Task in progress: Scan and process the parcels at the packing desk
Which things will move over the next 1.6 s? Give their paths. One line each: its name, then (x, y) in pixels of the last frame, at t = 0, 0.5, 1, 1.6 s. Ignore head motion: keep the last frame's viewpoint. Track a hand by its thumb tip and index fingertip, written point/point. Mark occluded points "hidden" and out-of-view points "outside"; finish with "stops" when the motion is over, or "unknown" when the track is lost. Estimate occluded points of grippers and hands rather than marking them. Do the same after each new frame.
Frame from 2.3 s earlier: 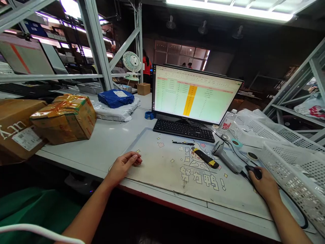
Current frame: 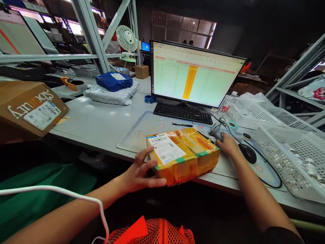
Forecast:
yellow taped cardboard parcel: (183, 156) (185, 165) (183, 158) (156, 135)
grey barcode scanner: (219, 134) (224, 118) (220, 126) (216, 134)
left hand: (155, 173)/(161, 179) (159, 199)/(163, 181) (155, 183)/(159, 180) (137, 145)/(129, 119)
right hand: (217, 140)/(222, 132) (218, 129)/(223, 133) unknown

